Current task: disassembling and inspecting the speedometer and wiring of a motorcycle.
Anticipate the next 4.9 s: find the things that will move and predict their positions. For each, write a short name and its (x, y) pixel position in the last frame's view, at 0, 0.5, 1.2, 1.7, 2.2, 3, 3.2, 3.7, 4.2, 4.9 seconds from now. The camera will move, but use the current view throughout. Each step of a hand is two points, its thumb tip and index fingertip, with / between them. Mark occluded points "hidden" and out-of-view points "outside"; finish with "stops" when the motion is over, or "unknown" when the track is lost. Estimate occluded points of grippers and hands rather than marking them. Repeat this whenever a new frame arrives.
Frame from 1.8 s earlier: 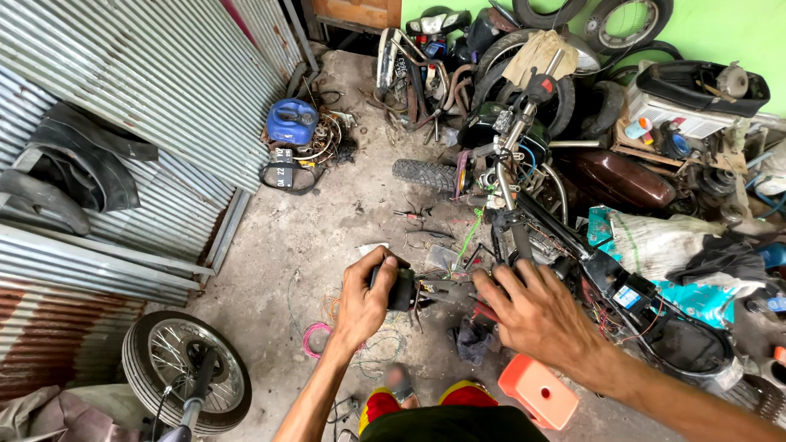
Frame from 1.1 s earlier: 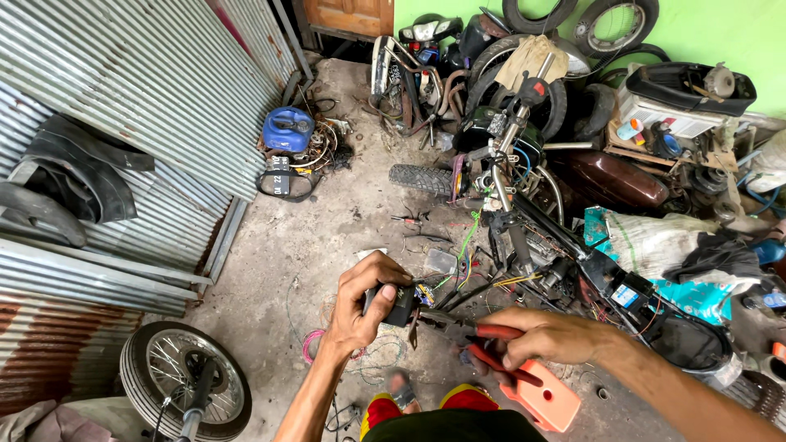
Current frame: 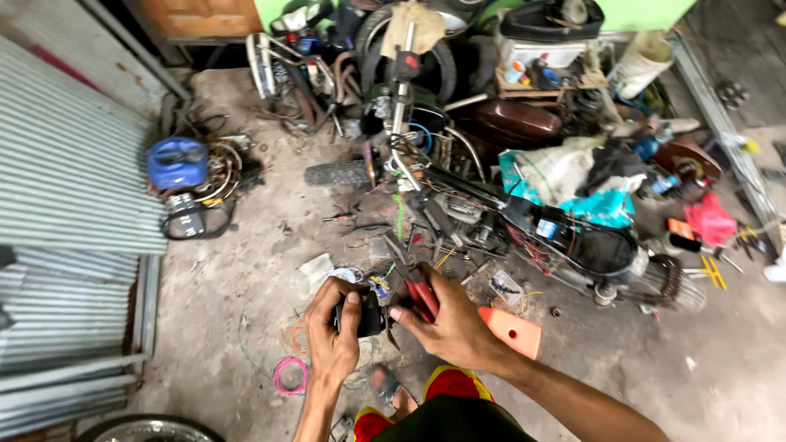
black cylindrical speedometer with bracket and wires: (365, 314) (441, 288) (604, 290) (730, 252) (672, 233) (623, 221) (612, 241) (614, 242) (676, 215) outside
red-handled pliers: (414, 281) (492, 277) (652, 283) outside (774, 252) (612, 244) (621, 241) (651, 230) (692, 216) outside
black claw hammer: hidden hidden hidden (603, 230) (603, 230) (603, 230) (596, 235) (604, 231) (685, 194) outside
left hand: (352, 292)/(365, 301) (436, 267)/(441, 279) (604, 272)/(602, 279) (734, 244)/(716, 242) (687, 236)/(666, 226) (632, 223)/(605, 215) (612, 239)/(587, 230) (607, 232)/(594, 236) (685, 219)/(663, 208) outside
right hand: (392, 309)/(402, 297) (464, 295)/(475, 269) (631, 296)/(637, 288) outside (764, 254)/(773, 264) (609, 247)/(609, 243) (602, 252)/(606, 242) (607, 247)/(612, 246) (684, 221)/(685, 224) outside

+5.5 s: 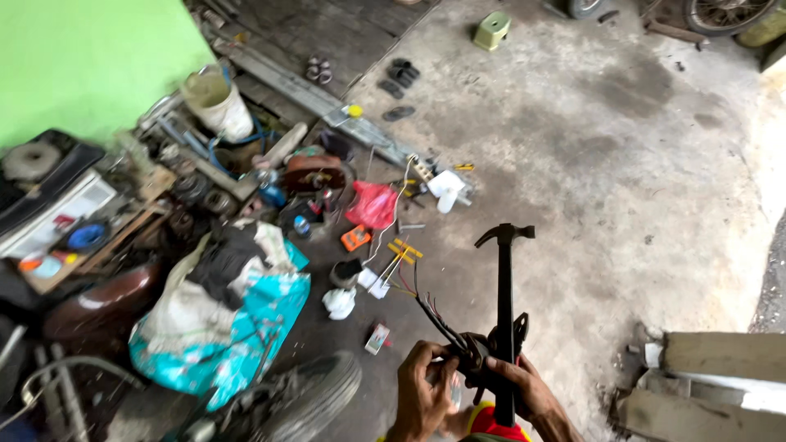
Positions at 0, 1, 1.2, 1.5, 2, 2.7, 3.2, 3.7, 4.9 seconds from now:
black cylindrical speedometer with bracket and wires: (473, 356) (454, 35) (427, 22) (405, 53) (369, 91) (390, 83) (381, 130) (392, 267) outside
red-handled pliers: (519, 339) (471, 31) (441, 18) (411, 42) (370, 82) (380, 68) (357, 108) (361, 247) hidden
black claw hammer: (505, 317) (458, 14) (429, 6) (399, 33) (359, 77) (366, 71) (350, 117) (353, 261) outside
dark purple zip pouch: (338, 145) (338, 145) (338, 145) (338, 145) (332, 156) (381, 139) (421, 203) (486, 365) outside
left hand: (452, 359)/(449, 360) (449, 21)/(445, 28) (417, 10)/(416, 19) (364, 90)/(367, 92) (340, 155)/(334, 162) (386, 142)/(390, 146) (429, 193)/(438, 193) (485, 380)/(505, 374) outside
right hand: (488, 360)/(479, 345) (462, 43)/(457, 48) (436, 27)/(430, 35) (407, 43)/(402, 54) (372, 84)/(371, 89) (386, 74)/(379, 83) (379, 117)/(367, 129) (387, 257)/(372, 267) outside

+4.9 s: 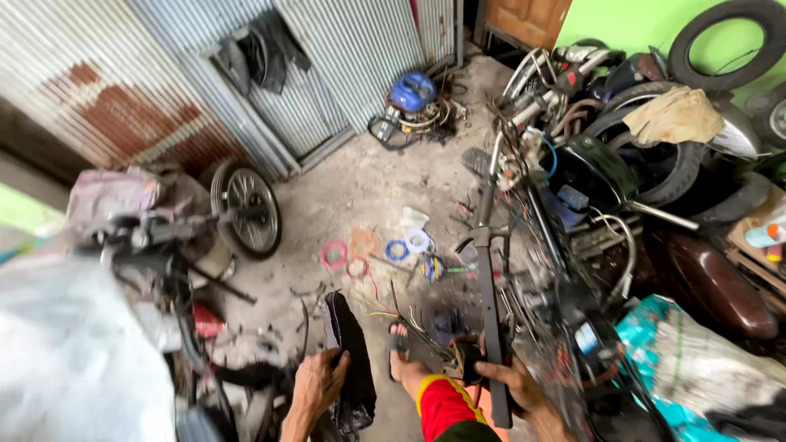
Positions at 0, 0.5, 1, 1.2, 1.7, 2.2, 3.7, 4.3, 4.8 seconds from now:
black cylindrical speedometer with bracket and wires: (470, 360) (425, 161) (445, 90) (444, 91) (431, 149) (425, 184) (448, 156) stops
red-handled pliers: hidden hidden hidden (459, 89) (439, 148) (430, 186) (427, 204) stops
black claw hammer: (491, 325) (446, 145) (464, 89) (460, 92) (443, 149) (436, 187) (424, 167) stops
dark purple zip pouch: (350, 362) (360, 108) (431, 59) (450, 55) (460, 117) (455, 131) (441, 132) stops
left hand: (348, 353)/(335, 371) (360, 131)/(347, 138) (427, 82)/(420, 86) (443, 81)/(436, 83) (454, 134)/(449, 134) (446, 152)/(446, 152) stops
right hand: (477, 360)/(478, 348) (430, 159)/(434, 161) (449, 89)/(452, 96) (448, 90)/(449, 96) (429, 147)/(431, 153) (424, 183)/(427, 189) (450, 164)/(449, 163) (439, 156)/(439, 159) (441, 159)/(441, 162)

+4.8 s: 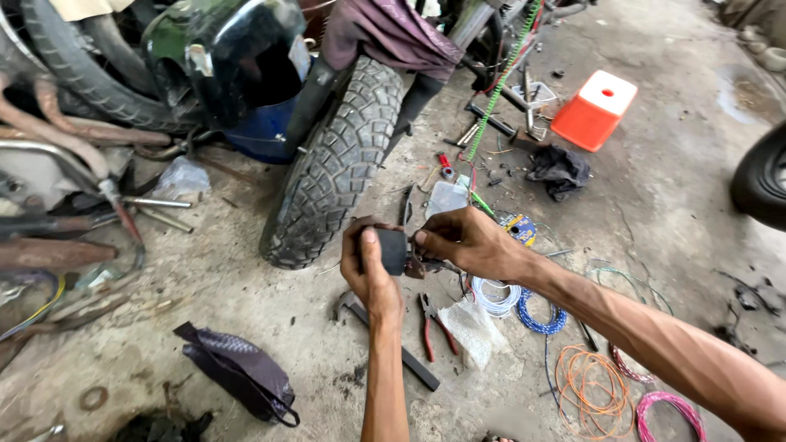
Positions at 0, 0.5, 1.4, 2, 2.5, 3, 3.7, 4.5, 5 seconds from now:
black cylindrical speedometer with bracket and wires: (391, 252) (396, 269) (402, 269) (394, 274) (394, 273) (372, 285) (340, 351) (383, 279) (381, 287)
left hand: (367, 231)/(374, 222) (375, 250)/(381, 239) (377, 251)/(381, 240) (368, 253)/(371, 246) (371, 254)/(370, 247) (361, 260)/(367, 264) (322, 328)/(325, 336) (351, 261)/(367, 264) (352, 273)/(365, 273)
right hand: (422, 240)/(421, 246) (425, 262)/(421, 259) (435, 260)/(431, 263) (422, 270)/(416, 265) (416, 261)/(415, 265) (395, 292)/(393, 285) (375, 357)/(372, 355) (405, 283)/(408, 291) (405, 294)/(407, 295)

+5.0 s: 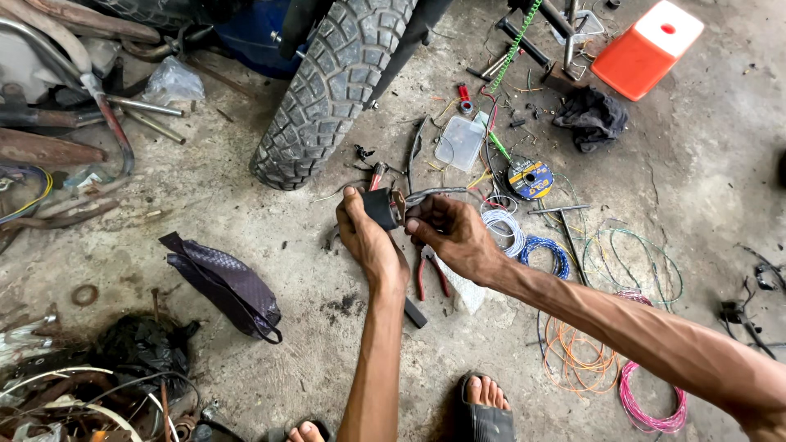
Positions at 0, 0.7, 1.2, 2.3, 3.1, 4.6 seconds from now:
left hand: (349, 188)/(365, 191) (350, 183)/(361, 188) (354, 182)/(360, 186) (350, 181)/(358, 185) (353, 179)/(358, 184) (347, 185)/(347, 190)
right hand: (407, 220)/(409, 221) (406, 212)/(406, 222) (409, 219)/(411, 224) (406, 219)/(408, 221) (406, 216)/(405, 223) (392, 228)/(390, 228)

